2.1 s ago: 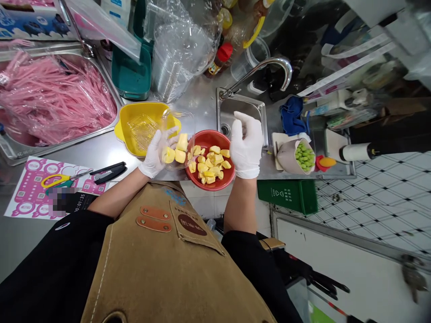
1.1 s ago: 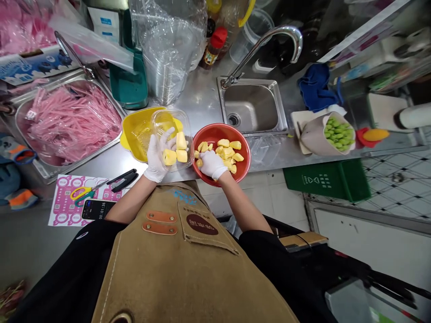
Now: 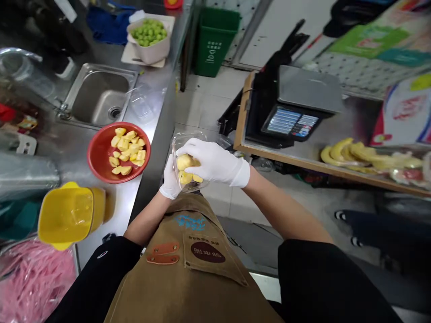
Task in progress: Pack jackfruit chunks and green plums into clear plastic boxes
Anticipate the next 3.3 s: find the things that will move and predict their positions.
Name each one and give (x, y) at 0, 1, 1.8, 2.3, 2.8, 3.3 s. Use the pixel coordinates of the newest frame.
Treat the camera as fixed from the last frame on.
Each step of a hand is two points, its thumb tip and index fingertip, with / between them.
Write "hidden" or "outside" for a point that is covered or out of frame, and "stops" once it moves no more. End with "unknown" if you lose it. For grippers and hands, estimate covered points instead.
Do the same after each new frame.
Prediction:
clear plastic box: (190, 161) (248, 153) (170, 171) (157, 178) (145, 183) (165, 178)
yellow jackfruit chunk: (184, 161) (244, 150) (159, 168) (147, 175) (136, 182) (157, 177)
yellow jackfruit chunk: hidden hidden hidden hidden (154, 144) (147, 170)
left hand: (171, 151)/(187, 151) (239, 136)/(254, 143) (141, 154)/(166, 150) unknown
right hand: (188, 165)/(178, 158) (311, 145)/(299, 135) unknown

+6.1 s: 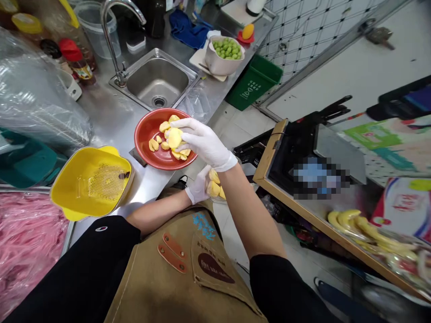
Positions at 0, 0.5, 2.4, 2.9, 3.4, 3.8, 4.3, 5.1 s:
clear plastic box: (217, 184) (226, 182) (217, 178) (216, 173) (216, 168) (209, 170) (209, 171) (211, 176)
yellow jackfruit chunk: (174, 137) (232, 166) hidden hidden hidden hidden hidden hidden
yellow jackfruit chunk: hidden hidden hidden hidden (167, 135) (214, 134) (209, 158) hidden
left hand: (215, 165)/(228, 165) (212, 166)/(229, 167) (208, 162)/(219, 162) unknown
right hand: (176, 135)/(171, 126) (233, 164)/(237, 155) (177, 142)/(175, 140) (168, 141)/(166, 143) (168, 135)/(163, 127) (221, 129)/(211, 130) (208, 156)/(209, 154) (201, 140)/(197, 132)

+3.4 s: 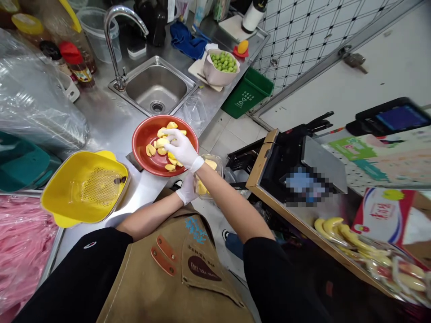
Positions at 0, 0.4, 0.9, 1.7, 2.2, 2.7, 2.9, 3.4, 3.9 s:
clear plastic box: (209, 176) (203, 178) (203, 178) (204, 183) (206, 182) (205, 182) (203, 177) stops
yellow jackfruit chunk: (163, 142) (208, 144) (202, 166) hidden hidden hidden hidden hidden hidden
left hand: (197, 167)/(208, 166) (192, 163)/(203, 158) (192, 164)/(203, 160) (194, 164)/(204, 159) (195, 164)/(207, 165) (196, 165)/(206, 165) (195, 164)/(206, 164) (194, 162)/(208, 161) (193, 163)/(207, 160)
right hand: (164, 142)/(160, 134) (215, 140)/(205, 139) (202, 165)/(203, 162) (196, 149)/(192, 141) (181, 153)/(180, 144) (178, 152)/(178, 146) (177, 150)/(177, 145) (203, 165)/(206, 158) (206, 182)/(204, 173)

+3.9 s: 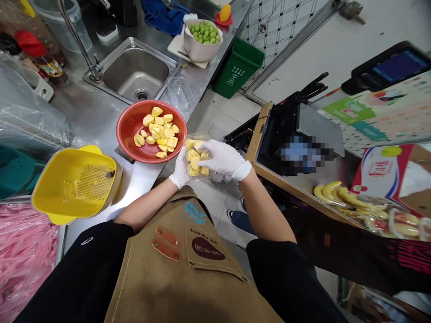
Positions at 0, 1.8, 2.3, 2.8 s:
clear plastic box: (198, 157) (197, 155) (202, 157) (234, 167)
left hand: (184, 146)/(198, 141) (180, 144)/(200, 144) (186, 144)/(204, 146) (227, 148)/(241, 155)

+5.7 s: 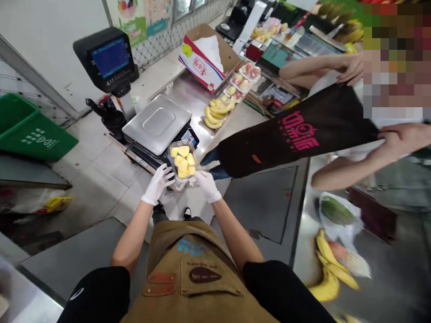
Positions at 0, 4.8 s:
clear plastic box: (183, 161) outside
left hand: (163, 171)/(166, 167) outside

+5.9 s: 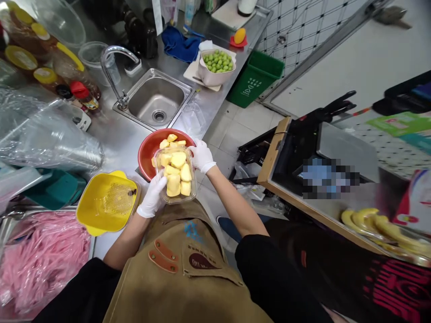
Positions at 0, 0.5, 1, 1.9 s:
clear plastic box: (175, 173) (169, 168) (202, 176) (276, 305)
yellow jackfruit chunk: hidden hidden (220, 167) (278, 309)
left hand: (166, 178)/(171, 168) (161, 169)/(166, 161) (196, 177)/(198, 166) (280, 310)/(278, 302)
right hand: (188, 156)/(188, 151) (187, 156)/(187, 154) (226, 173)/(220, 164) (271, 307)/(279, 312)

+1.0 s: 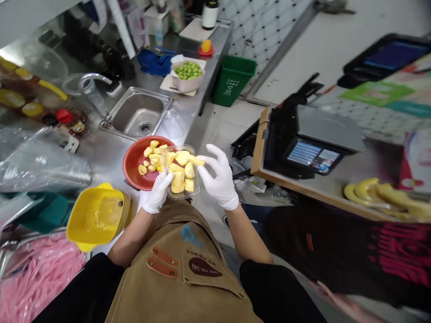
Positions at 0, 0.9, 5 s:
clear plastic box: (181, 171) (275, 291) outside
yellow jackfruit chunk: (197, 161) (278, 296) outside
left hand: (174, 173)/(178, 163) (277, 295)/(278, 288) outside
right hand: (202, 165)/(197, 157) (270, 295)/(281, 299) outside

